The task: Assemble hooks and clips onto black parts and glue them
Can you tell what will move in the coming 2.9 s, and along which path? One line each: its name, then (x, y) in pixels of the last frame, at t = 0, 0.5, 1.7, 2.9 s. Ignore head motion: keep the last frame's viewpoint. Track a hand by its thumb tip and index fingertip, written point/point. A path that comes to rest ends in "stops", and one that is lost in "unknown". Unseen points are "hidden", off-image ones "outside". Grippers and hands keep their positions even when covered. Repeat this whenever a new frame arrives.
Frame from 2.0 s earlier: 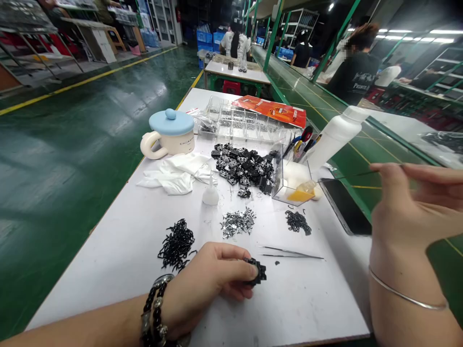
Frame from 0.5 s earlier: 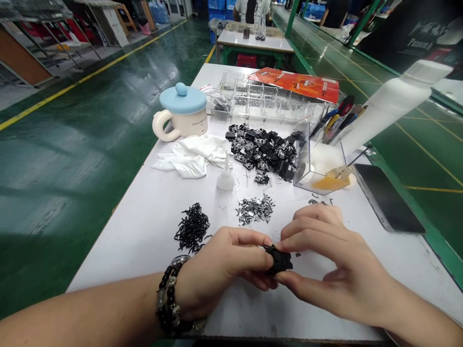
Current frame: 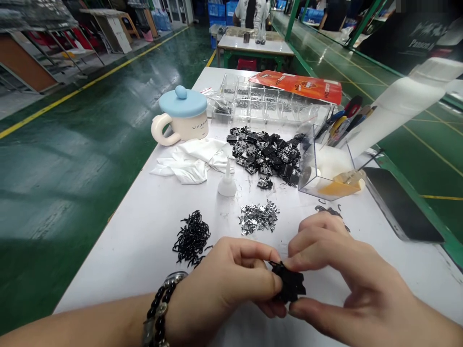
black plastic part with metal fittings: (289, 283) (291, 282) (289, 284) (295, 290)
left hand: (297, 289)/(291, 280) (298, 291)/(287, 273) (290, 287)/(297, 289) (303, 296)/(293, 278)
right hand: (290, 297)/(298, 275) (290, 294)/(304, 276) (293, 294)/(295, 271) (298, 304)/(307, 280)

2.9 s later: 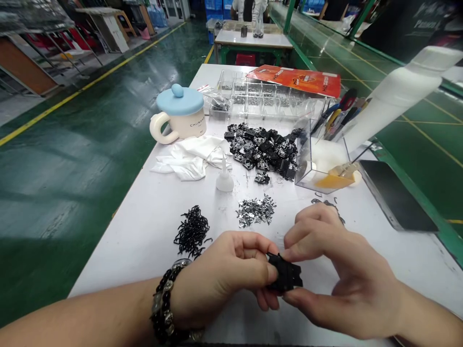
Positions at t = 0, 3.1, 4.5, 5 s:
black plastic part with metal fittings: (285, 274) (277, 262) (279, 262) hidden
left hand: (290, 277)/(284, 263) (276, 266)/(273, 256) (282, 267)/(273, 252) (300, 282)/(291, 260)

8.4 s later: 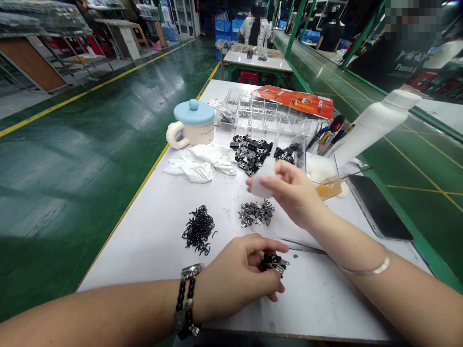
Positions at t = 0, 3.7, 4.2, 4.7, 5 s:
black plastic part with metal fittings: (273, 264) (274, 262) (281, 275) (284, 281) (283, 278)
small translucent glue bottle: (263, 180) hidden (221, 177) stops
left hand: (283, 279)/(289, 254) (281, 278)/(283, 248) (280, 297)/(288, 269) (281, 300)/(291, 272) (283, 298)/(290, 272)

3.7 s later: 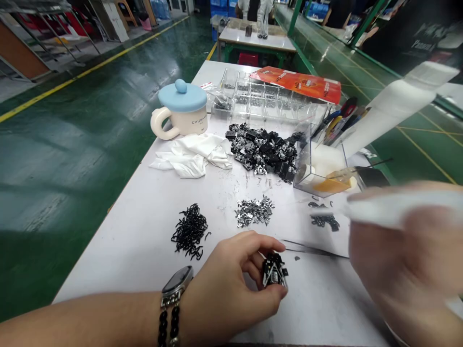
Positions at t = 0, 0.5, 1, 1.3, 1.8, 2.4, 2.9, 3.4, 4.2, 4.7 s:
black plastic part with metal fittings: (274, 272) (282, 287) (285, 294) (284, 292) (279, 275) (280, 271) (279, 265) (277, 258) (275, 252) (273, 252)
small silver metal clip: hidden hidden hidden hidden (279, 217) (276, 235) (279, 235) (288, 237) (307, 241) (299, 249)
left hand: (282, 292)/(284, 255) (281, 314)/(291, 280) (281, 318)/(293, 284) (284, 316)/(292, 285) (276, 291)/(279, 263) (276, 288)/(283, 261) (278, 281)/(282, 249) (280, 278)/(279, 244) (274, 270)/(278, 237) (274, 267)/(277, 236)

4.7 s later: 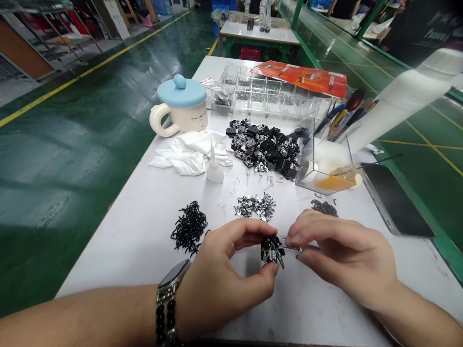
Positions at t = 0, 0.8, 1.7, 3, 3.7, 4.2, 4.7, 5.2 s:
small silver metal clip: (299, 249) (288, 249) (286, 249) hidden hidden hidden hidden hidden
left hand: (273, 267)/(277, 235) (277, 268)/(281, 235) (278, 268)/(282, 236) (280, 270)/(286, 237) (282, 268)/(280, 239) (282, 266)/(276, 239) (284, 265)/(277, 242) (284, 273)/(282, 244)
right hand: (298, 252)/(295, 247) (290, 256)/(291, 250) (285, 249)/(287, 248) (287, 251)/(291, 253) (287, 243)/(290, 255) (282, 246)/(285, 262) (281, 247)/(288, 264) (296, 256)/(291, 273)

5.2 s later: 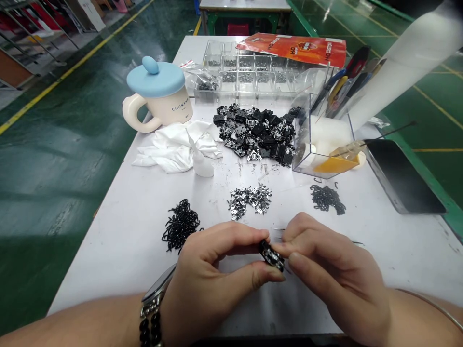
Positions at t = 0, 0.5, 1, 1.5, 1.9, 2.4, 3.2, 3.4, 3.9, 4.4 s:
black plastic part with metal fittings: (271, 255) (274, 256) (274, 255) (275, 258) (278, 259) (279, 263) (279, 266) (279, 266) (275, 258) (274, 244)
left hand: (278, 274)/(274, 242) (281, 272)/(279, 239) (279, 275)/(277, 242) (280, 275)/(276, 242) (280, 277)/(277, 242) (285, 283)/(281, 245) (284, 289)/(282, 250) (286, 290)/(283, 249) (282, 279)/(280, 240) (272, 255)/(274, 228)
right hand: (291, 254)/(285, 275) (289, 254)/(281, 267) (277, 250)/(283, 257) (279, 262)/(283, 259) (282, 266)/(290, 263) (284, 259)/(290, 263) (284, 263)/(292, 269) (284, 264)/(292, 270) (301, 263)/(283, 266) (304, 278)/(283, 253)

